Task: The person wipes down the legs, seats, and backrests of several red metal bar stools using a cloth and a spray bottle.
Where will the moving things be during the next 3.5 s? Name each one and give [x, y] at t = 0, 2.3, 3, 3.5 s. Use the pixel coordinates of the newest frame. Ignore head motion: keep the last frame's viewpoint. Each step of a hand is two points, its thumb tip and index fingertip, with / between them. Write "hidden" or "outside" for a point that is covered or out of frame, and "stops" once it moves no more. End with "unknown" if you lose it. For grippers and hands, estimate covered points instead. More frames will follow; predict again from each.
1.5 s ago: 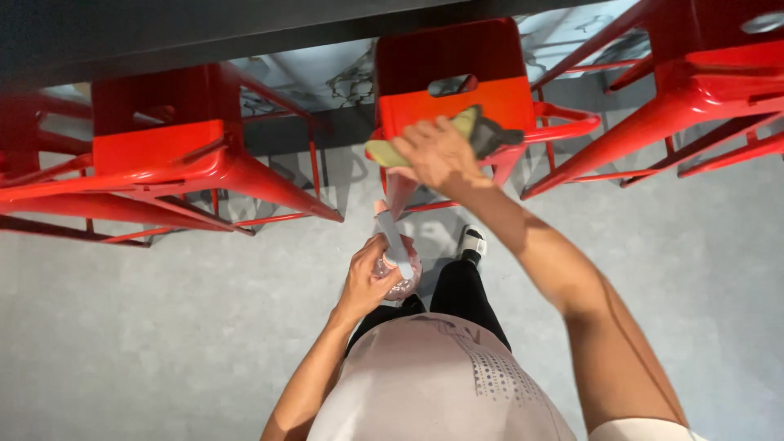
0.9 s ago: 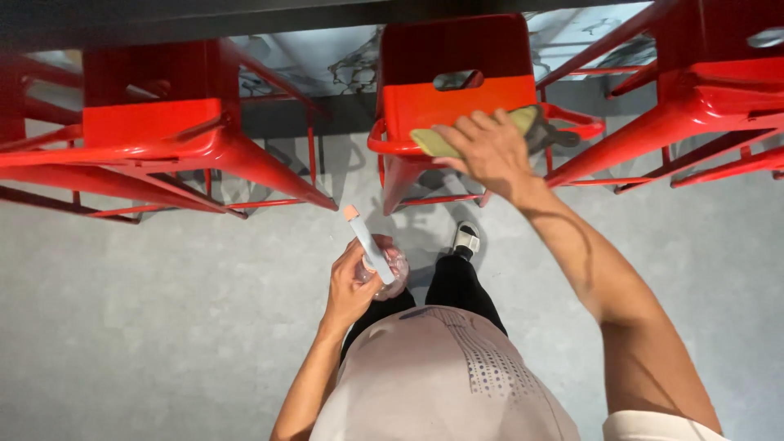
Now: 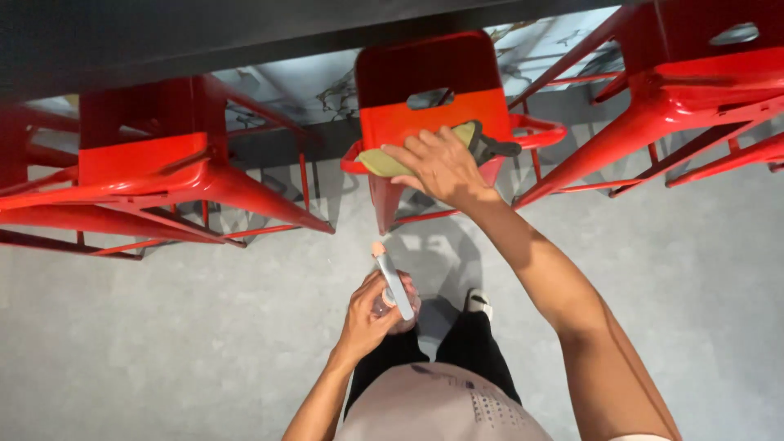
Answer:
yellow-green and grey cloth: [429, 149] hidden [499, 161] [520, 97]
clear pink spray bottle: [398, 296] [430, 288] [458, 280] [447, 273]
left hand: [406, 306]/[405, 285] [435, 292]/[434, 277] [463, 283]/[458, 267] [452, 278]/[448, 262]

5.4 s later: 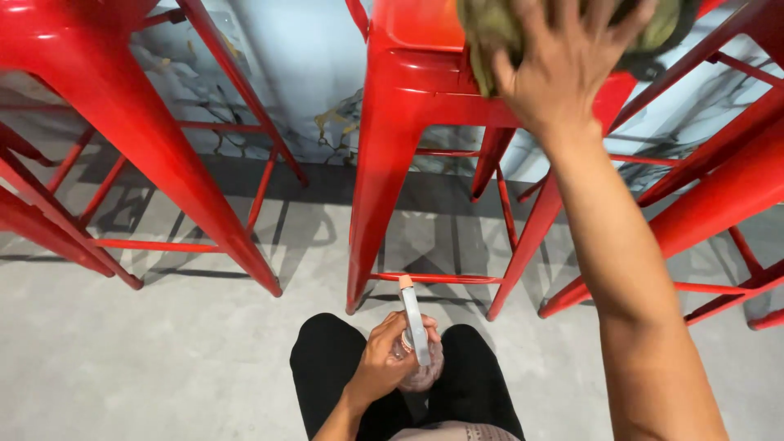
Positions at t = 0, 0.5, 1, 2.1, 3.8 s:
yellow-green and grey cloth: [570, 31] [554, 64] hidden [377, 195] [581, 125]
clear pink spray bottle: [418, 343] [417, 339] [411, 343] [382, 347] [429, 343]
left hand: [429, 351]/[432, 320] [432, 345]/[431, 318] [426, 355]/[424, 329] [396, 359]/[395, 334] [428, 359]/[438, 332]
right hand: [494, 71]/[505, 21] [527, 95]/[510, 54] unknown

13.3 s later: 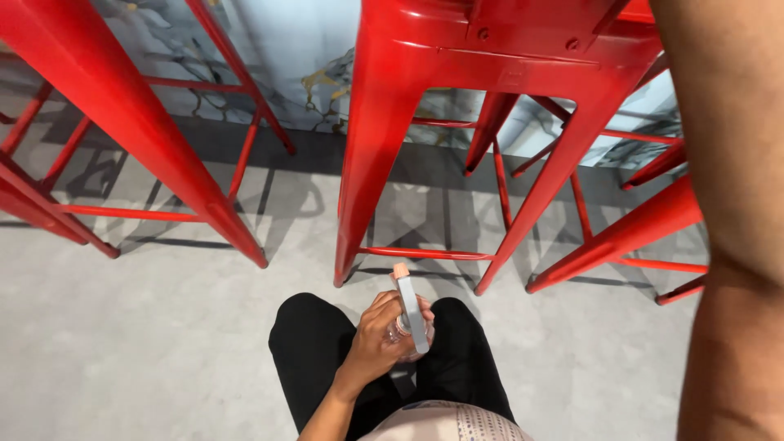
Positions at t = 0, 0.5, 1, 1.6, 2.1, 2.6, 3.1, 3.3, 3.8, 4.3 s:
yellow-green and grey cloth: hidden [435, 55] [554, 95] [511, 214] [568, 88] [498, 239] [604, 40] [603, 11] [604, 44] outside
clear pink spray bottle: [412, 322] [414, 322] [413, 330] [443, 337] [447, 334] [430, 342] [413, 329] [415, 322] [417, 325] [401, 320]
left hand: [428, 335]/[424, 308] [429, 337]/[427, 308] [418, 342]/[428, 311] [450, 351]/[457, 325] [455, 354]/[460, 323] [441, 356]/[443, 329] [423, 344]/[425, 318] [426, 336]/[430, 310] [426, 339]/[430, 315] [412, 342]/[411, 306]

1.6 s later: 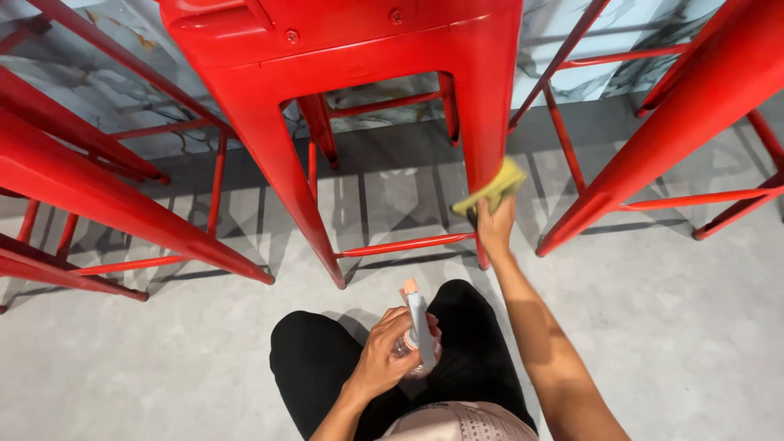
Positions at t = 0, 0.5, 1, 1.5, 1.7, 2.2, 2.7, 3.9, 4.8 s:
yellow-green and grey cloth: [490, 190] [496, 50] [487, 216] outside outside outside outside [290, 115] [543, 27]
clear pink spray bottle: [418, 339] [419, 336] [404, 346] [388, 335] [390, 327] [390, 332] [370, 330] [342, 341] [399, 339]
left hand: [426, 353]/[431, 325] [431, 355]/[431, 323] [416, 360]/[417, 331] [400, 349]/[399, 322] [402, 340]/[403, 313] [401, 345]/[399, 320] [384, 351]/[376, 316] [360, 351]/[354, 327] [411, 355]/[409, 323]
right hand: [478, 195]/[503, 173] [476, 62]/[531, 22] [480, 213]/[503, 194] outside outside outside [283, 10]/outside [289, 163]/[262, 135] [517, 53]/[578, 9]

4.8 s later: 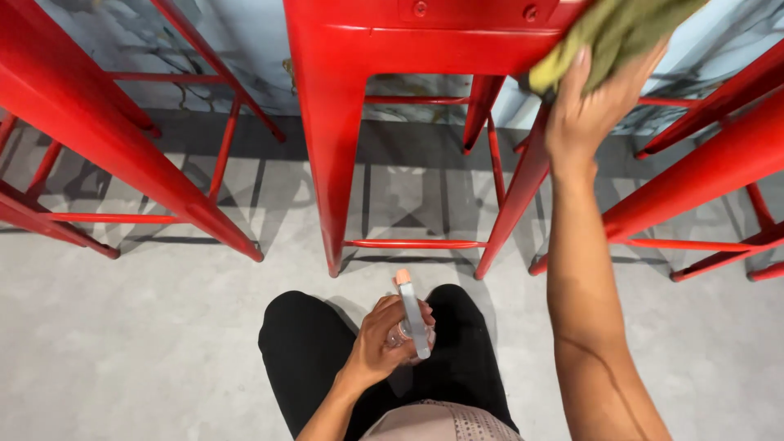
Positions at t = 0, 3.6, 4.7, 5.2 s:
yellow-green and grey cloth: [612, 39] outside hidden hidden
clear pink spray bottle: [412, 326] [406, 332] [388, 313] [399, 320]
left hand: [423, 343]/[424, 312] [417, 342]/[418, 314] [397, 329]/[396, 300] [402, 338]/[409, 307]
right hand: [580, 60]/[652, 28] outside unknown

